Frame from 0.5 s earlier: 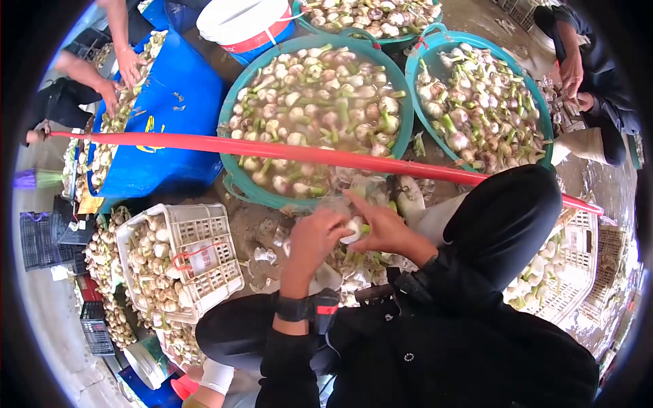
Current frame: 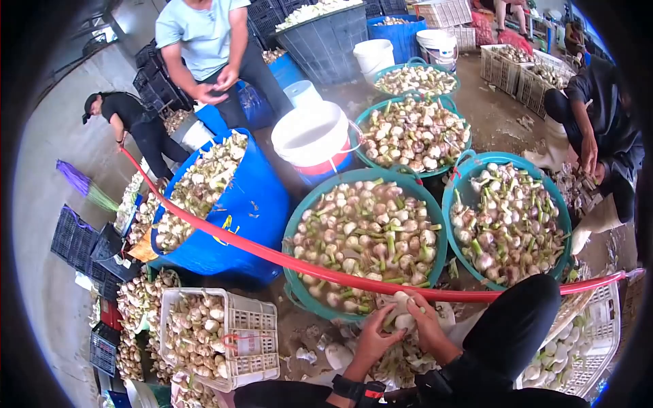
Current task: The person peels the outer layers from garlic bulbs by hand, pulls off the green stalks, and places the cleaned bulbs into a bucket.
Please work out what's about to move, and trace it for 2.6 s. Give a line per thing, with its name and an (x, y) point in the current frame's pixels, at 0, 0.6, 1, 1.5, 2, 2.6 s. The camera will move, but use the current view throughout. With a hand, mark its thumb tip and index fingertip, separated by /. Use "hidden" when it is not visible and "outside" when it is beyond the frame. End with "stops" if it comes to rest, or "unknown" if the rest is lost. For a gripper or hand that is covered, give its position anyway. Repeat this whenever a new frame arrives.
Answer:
peeled white garlic bulbs: (403, 312) (364, 277) (306, 117) hidden hidden hidden
left hand: (408, 332)/(394, 299) (354, 285)/(366, 276) (284, 137)/(276, 138) (333, 297)/(335, 287) (380, 308)/(387, 306) (383, 314)/(386, 312)
right hand: (410, 302)/(403, 292) (433, 287)/(429, 283) (398, 321)/(393, 311) (393, 333)/(392, 327) (398, 304)/(384, 304) (394, 319)/(398, 299)

